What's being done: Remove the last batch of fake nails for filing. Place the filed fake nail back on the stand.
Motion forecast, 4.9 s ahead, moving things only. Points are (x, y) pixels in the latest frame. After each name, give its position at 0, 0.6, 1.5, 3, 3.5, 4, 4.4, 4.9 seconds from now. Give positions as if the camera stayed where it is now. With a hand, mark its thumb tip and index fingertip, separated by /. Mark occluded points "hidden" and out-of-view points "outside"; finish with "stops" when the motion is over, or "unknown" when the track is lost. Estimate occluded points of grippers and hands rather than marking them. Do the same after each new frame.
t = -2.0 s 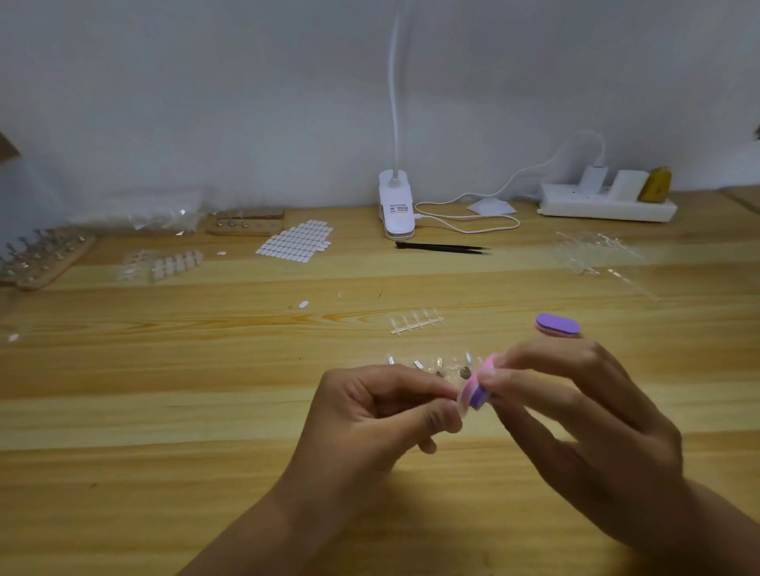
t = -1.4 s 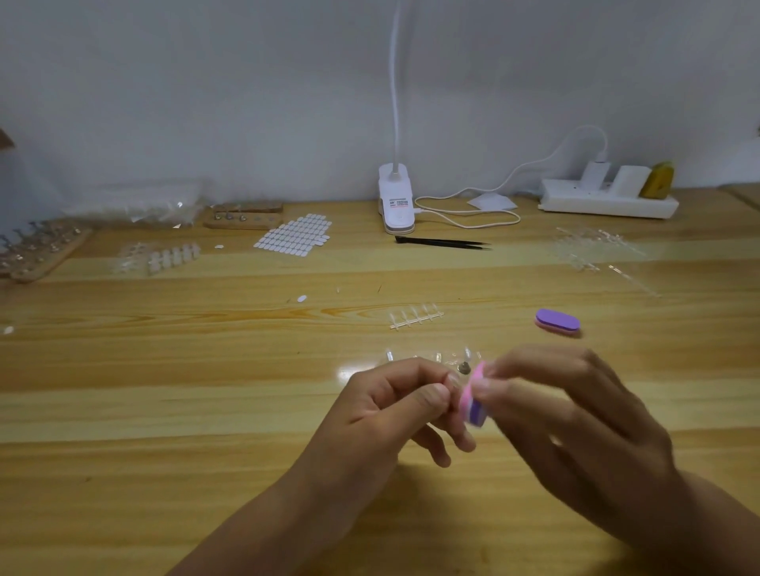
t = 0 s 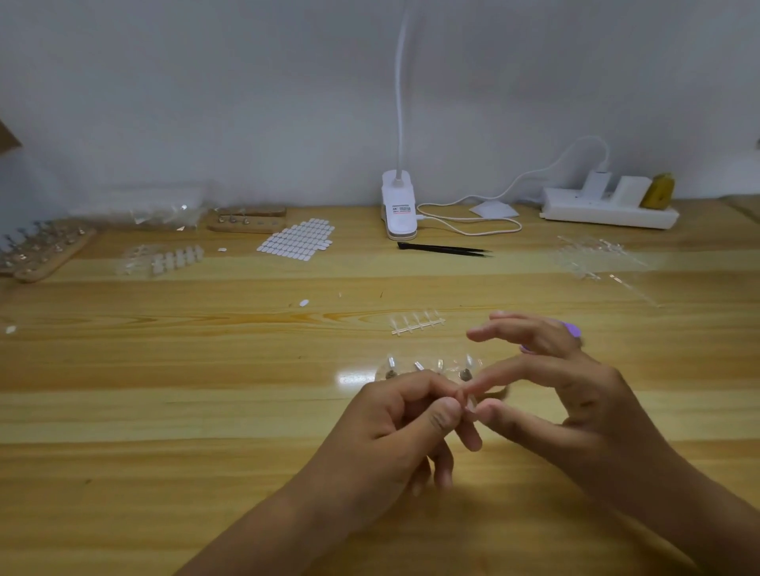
pink and purple nail buffer: (530, 349) (530, 349) (530, 349) (560, 353) hidden hidden hidden (479, 340)
wooden nail stand with metal pegs: (439, 379) (440, 384) (709, 238) hidden hidden hidden hidden hidden
clear fake nail on metal peg: (467, 400) (488, 365) (751, 262) hidden hidden hidden hidden hidden
left hand: (457, 397)/(474, 419) (407, 389)/(398, 343) (533, 277)/(523, 247) (333, 235)/(348, 239) unknown
right hand: (478, 414)/(464, 397) (494, 370)/(483, 351) (716, 274)/(738, 269) (548, 352)/(529, 332) unknown

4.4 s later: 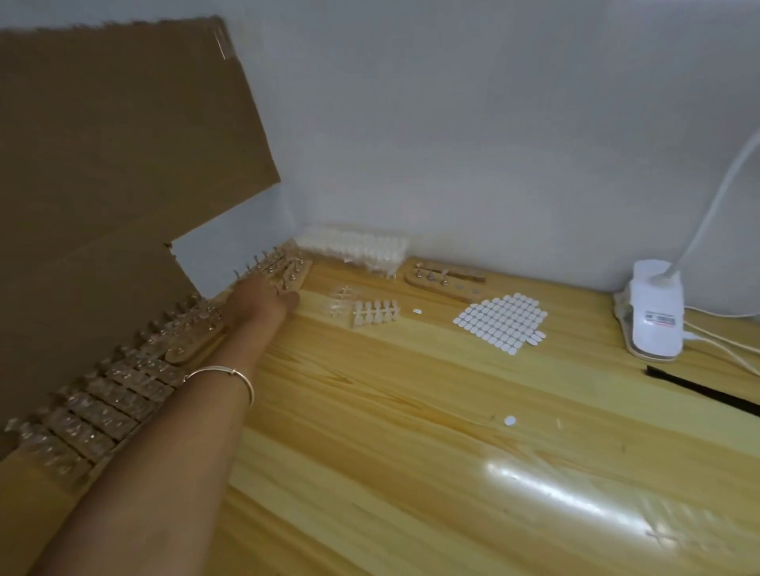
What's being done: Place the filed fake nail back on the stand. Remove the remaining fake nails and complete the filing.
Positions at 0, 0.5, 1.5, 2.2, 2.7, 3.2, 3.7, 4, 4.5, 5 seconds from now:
clear plastic nail tip strip: (695, 537) (695, 537) (666, 525) (660, 525) (660, 532) (643, 523) (628, 515) (619, 510) stops
clear fake nail: hidden hidden hidden hidden (730, 561) (661, 561) (659, 567) (671, 575) outside (630, 560)

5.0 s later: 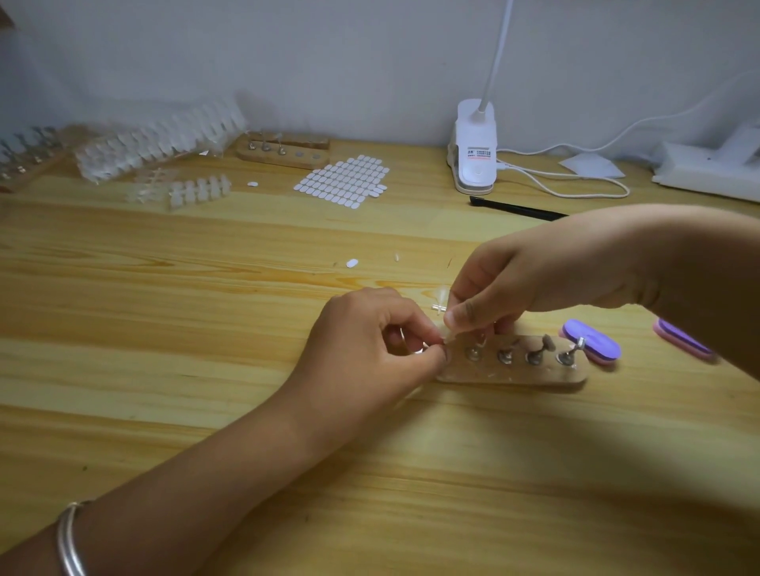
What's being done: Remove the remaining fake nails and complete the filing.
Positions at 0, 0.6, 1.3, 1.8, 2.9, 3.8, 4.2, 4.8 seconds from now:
clear plastic nail tip strip: (439, 306) (439, 306) (439, 306) (484, 309) (488, 307) (477, 304) stops
clear fake nail: hidden hidden hidden hidden (501, 282) (483, 338) stops
left hand: (446, 354)/(447, 349) (448, 354)/(448, 348) (447, 354)/(443, 350) (488, 376)/(476, 310) (488, 373)/(482, 316) (477, 353)/(477, 342) (487, 354)/(486, 338) (486, 355)/(455, 327)
right hand: (438, 327)/(456, 347) (439, 334)/(453, 352) (434, 332)/(460, 337) (500, 308)/(494, 285) (502, 279)/(502, 285) (476, 333)/(495, 343) (480, 321)/(491, 337) (470, 293)/(474, 290)

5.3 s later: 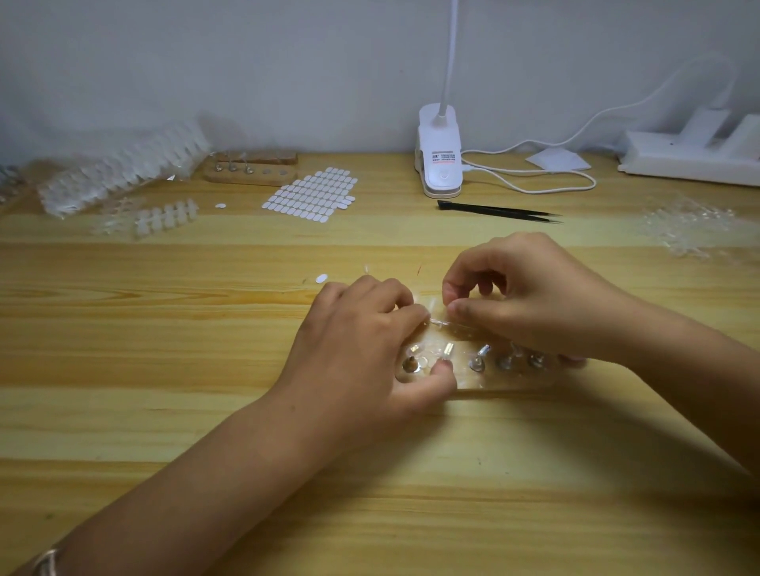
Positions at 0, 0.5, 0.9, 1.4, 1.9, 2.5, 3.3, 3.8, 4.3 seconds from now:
wooden nail stand with metal pegs: (476, 368) (479, 368) (480, 368) (479, 369) (478, 369) (478, 370) (478, 367) (510, 366) (509, 367)
clear plastic nail tip strip: (439, 322) (452, 316) (466, 315) (466, 315) (452, 318) (436, 322) (474, 316) hidden hidden
clear fake nail: (448, 309) (498, 322) (484, 348) (478, 356) (482, 349) stops
clear fake nail: hidden hidden hidden hidden hidden hidden (534, 332) (512, 339) (516, 340)
left hand: (457, 364)/(430, 341) (453, 365)/(433, 321) (491, 365)/(486, 353) (487, 359)/(489, 345) (481, 373)/(464, 325) (462, 387)/(423, 349) (488, 378)/(444, 323) (521, 344)/(513, 345) (519, 343)/(515, 350)
right hand: (446, 307)/(449, 312) (510, 343)/(487, 326) (482, 351)/(486, 348) (474, 348)/(476, 358) (474, 338)/(462, 332) (431, 305)/(418, 285) (552, 358)/(557, 317) (525, 343)/(539, 301) (535, 346)/(553, 300)

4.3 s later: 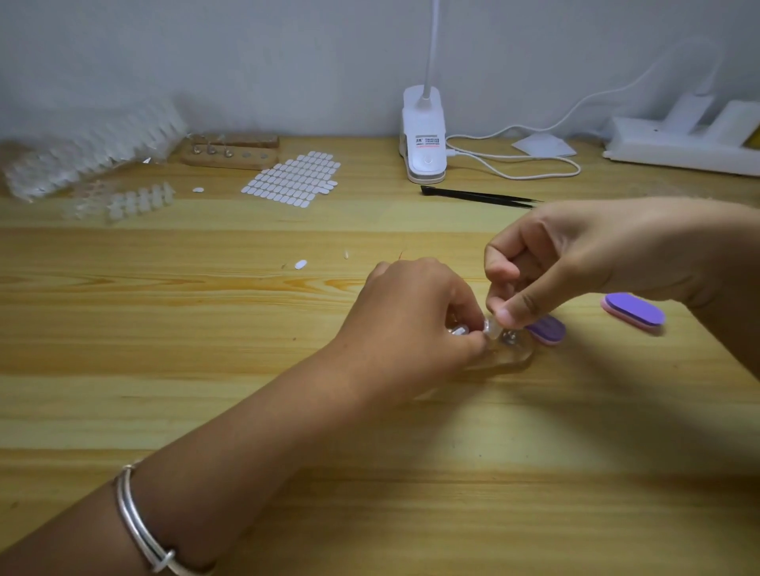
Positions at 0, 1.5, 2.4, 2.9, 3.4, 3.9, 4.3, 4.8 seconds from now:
wooden nail stand with metal pegs: (484, 352) (451, 349) (451, 349) (451, 349) (451, 349) (510, 339) (488, 345) (455, 354)
clear plastic nail tip strip: hidden hidden (410, 303) (412, 304) hidden hidden hidden (455, 305)
clear fake nail: hidden hidden (407, 295) (410, 296) (520, 300) (533, 313) (522, 322) (526, 325)
left hand: (495, 328)/(491, 335) (439, 393)/(387, 334) (436, 384)/(415, 314) (442, 387)/(417, 314) (437, 385)/(420, 309) (549, 327)/(513, 313) (538, 321)/(509, 319) (450, 377)/(444, 295)
right hand: (508, 331)/(527, 284) (397, 283)/(385, 286) (411, 297)/(406, 293) (413, 290)/(407, 295) (528, 297)/(515, 295) (546, 321)/(522, 317) (519, 327)/(520, 321) (552, 284)/(546, 284)

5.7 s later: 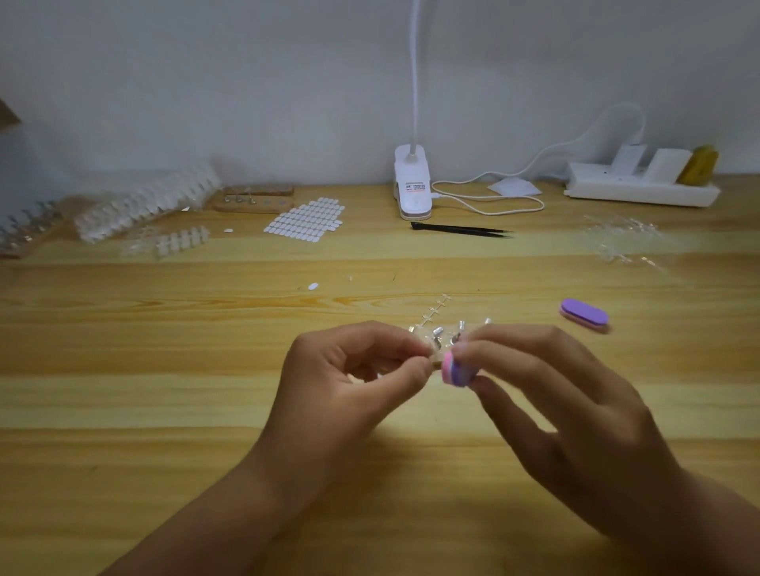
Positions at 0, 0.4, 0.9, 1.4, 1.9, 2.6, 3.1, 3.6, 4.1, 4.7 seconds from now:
pink and purple nail buffer: (458, 368) (467, 366) (470, 361) (456, 392) (475, 356) (475, 368) (477, 358) (460, 395) (480, 363) (478, 368)
clear fake nail: (435, 359) (449, 366) (452, 366) (448, 368) (444, 369) (448, 369) (452, 372) (443, 372) (447, 370) (452, 376)
left hand: (436, 370)/(432, 357) (451, 381)/(446, 369) (461, 392)/(454, 377) (457, 397)/(458, 394) (441, 381)/(454, 399) (447, 376)/(461, 392) (450, 380)/(467, 395) (438, 372)/(456, 397) (439, 371)/(456, 411) (445, 377)/(455, 417)
right hand: (480, 373)/(462, 346) (481, 370)/(475, 343) (488, 360)/(481, 335) (484, 384)/(465, 359) (503, 356)/(477, 335) (501, 362)/(481, 335) (501, 355)/(478, 334) (489, 381)/(466, 359) (500, 359)/(477, 341) (504, 360)/(484, 344)

